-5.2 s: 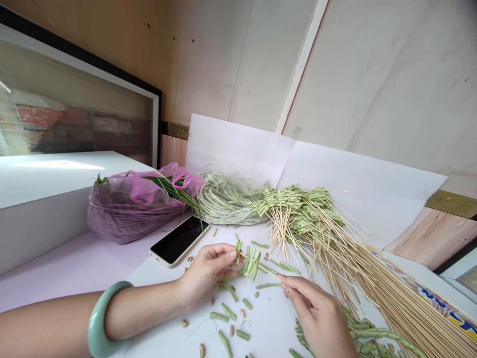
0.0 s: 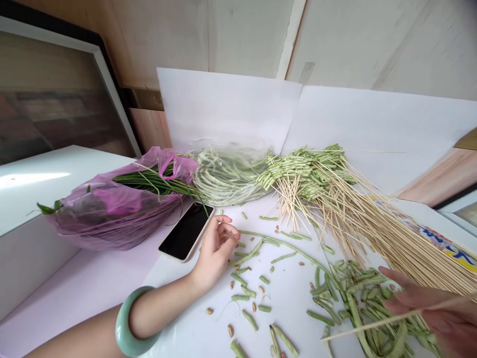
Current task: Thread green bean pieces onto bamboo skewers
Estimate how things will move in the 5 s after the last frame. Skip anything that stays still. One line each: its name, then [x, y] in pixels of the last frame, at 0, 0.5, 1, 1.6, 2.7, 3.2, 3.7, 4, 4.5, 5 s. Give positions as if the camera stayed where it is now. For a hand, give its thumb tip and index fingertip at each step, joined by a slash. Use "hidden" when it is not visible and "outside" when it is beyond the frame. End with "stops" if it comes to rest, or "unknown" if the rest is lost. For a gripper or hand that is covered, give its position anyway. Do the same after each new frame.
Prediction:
long bamboo skewer: hidden [400, 282] [387, 323] [355, 302] [399, 305] [403, 323] [412, 317] [415, 307] [415, 319] [404, 322]
left hand: [239, 231]/[230, 224] [245, 239]/[239, 231] [246, 252]/[247, 240] [229, 310]/[232, 302] [245, 299]/[241, 306] [248, 303]/[241, 310] [272, 335]/[284, 321] outside/[329, 346] outside/[328, 332] outside/[329, 335]

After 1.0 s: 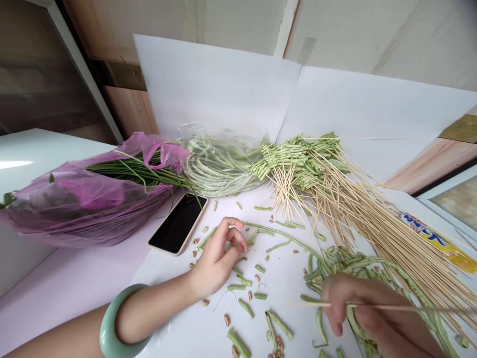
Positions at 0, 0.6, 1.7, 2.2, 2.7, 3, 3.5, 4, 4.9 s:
long bamboo skewer: [388, 308] [354, 289] [391, 286] [394, 303] [404, 297] [406, 288] [406, 299] [395, 302] [405, 296]
left hand: [243, 243]/[243, 231] [226, 301]/[229, 293] [242, 289]/[238, 296] [245, 292]/[238, 299] [270, 322]/[281, 308] outside/[323, 327] outside/[322, 314] [307, 347]/[323, 316] outside/[323, 314]
right hand: [352, 297]/[346, 330] [313, 283]/[299, 287] [341, 288]/[338, 307] [349, 290]/[348, 311] [341, 292]/[342, 314] [340, 289]/[339, 309] [339, 297]/[341, 315] [333, 296]/[339, 317] [339, 297]/[345, 318]

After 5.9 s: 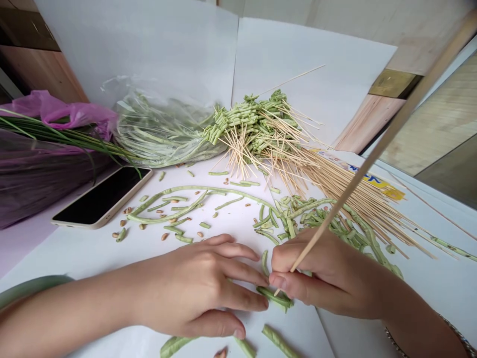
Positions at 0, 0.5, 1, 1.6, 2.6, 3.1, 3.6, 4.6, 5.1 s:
long bamboo skewer: [339, 204] [345, 231] [346, 180] [435, 259] [396, 272] [381, 254] [390, 250] [322, 287] [274, 306]
cut green bean piece: [274, 297] [274, 299] [274, 302] outside outside outside outside outside outside
cut green bean piece: [279, 342] [279, 342] [279, 342] [292, 354] outside outside outside outside [192, 345]
left hand: [245, 345]/[271, 319] [248, 342]/[278, 316] [246, 347]/[270, 321] [266, 355]/[277, 328] [263, 347]/[274, 352] [263, 350]/[278, 355] [220, 326]/[237, 337] [219, 320]/[227, 324] [182, 320]/[186, 320]
right hand: [268, 275]/[303, 291] [276, 281]/[313, 317] [273, 281]/[300, 314] [340, 327]/outside [295, 350]/outside [286, 355]/outside [301, 318]/outside [262, 310]/outside [202, 343]/outside

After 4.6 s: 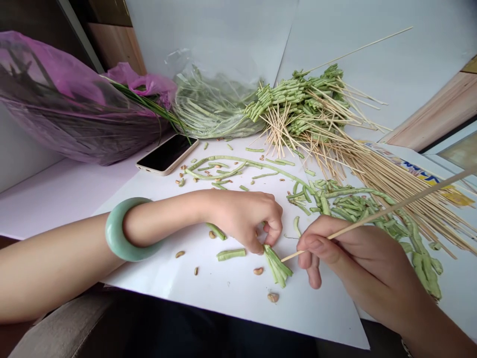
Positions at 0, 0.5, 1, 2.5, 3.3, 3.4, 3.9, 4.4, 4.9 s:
long bamboo skewer: [365, 221] [331, 213] [298, 207] [344, 170] [332, 171] [325, 171] [318, 161] [301, 192] [288, 187]
cut green bean piece: [279, 262] [241, 255] [220, 257] [271, 148] [265, 140] [250, 129] [239, 120] [239, 128] [276, 158]
cut green bean piece: [276, 271] [243, 251] [231, 258] [232, 244] stops
left hand: [256, 250]/[264, 251] [232, 240]/[237, 239] [232, 237]/[232, 233] [286, 159]/[277, 158] [275, 147]/[269, 146] [262, 134]/[258, 138] [243, 119]/[243, 132] [245, 128]/[246, 141] [281, 159]/[274, 177]
right hand: [306, 232]/[309, 269] [270, 230]/[277, 264] [234, 236]/[255, 267] [307, 156]/[313, 167] [296, 159]/[294, 170] [290, 163]/[301, 186] [310, 162]/[302, 155] [289, 180]/[275, 174] [281, 175]/[268, 179]

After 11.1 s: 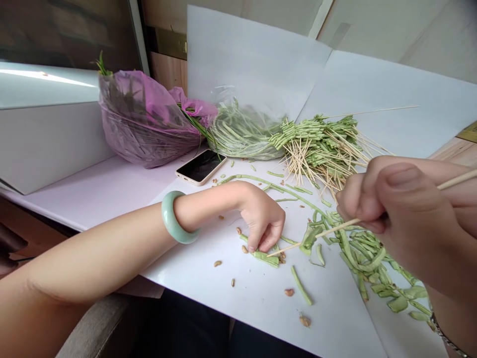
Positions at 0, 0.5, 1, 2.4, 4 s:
long bamboo skewer: [358, 221] [354, 211] [357, 191] [337, 174] [333, 182]
cut green bean piece: [309, 239] [307, 234] [291, 239] [285, 211] [280, 215]
cut green bean piece: [262, 256] [263, 257] [262, 257] [253, 241] [251, 240]
thick green bean piece: [267, 260] [267, 261] [266, 261] [249, 245] [250, 243]
left hand: [251, 253]/[261, 256] [251, 254]/[261, 255] [252, 256]/[261, 255] [242, 234]/[247, 236] [240, 234]/[248, 236]
right hand: [376, 166]/[381, 225] [353, 159]/[370, 220] [318, 171]/[333, 221] [322, 135]/[322, 186] [311, 147]/[321, 197]

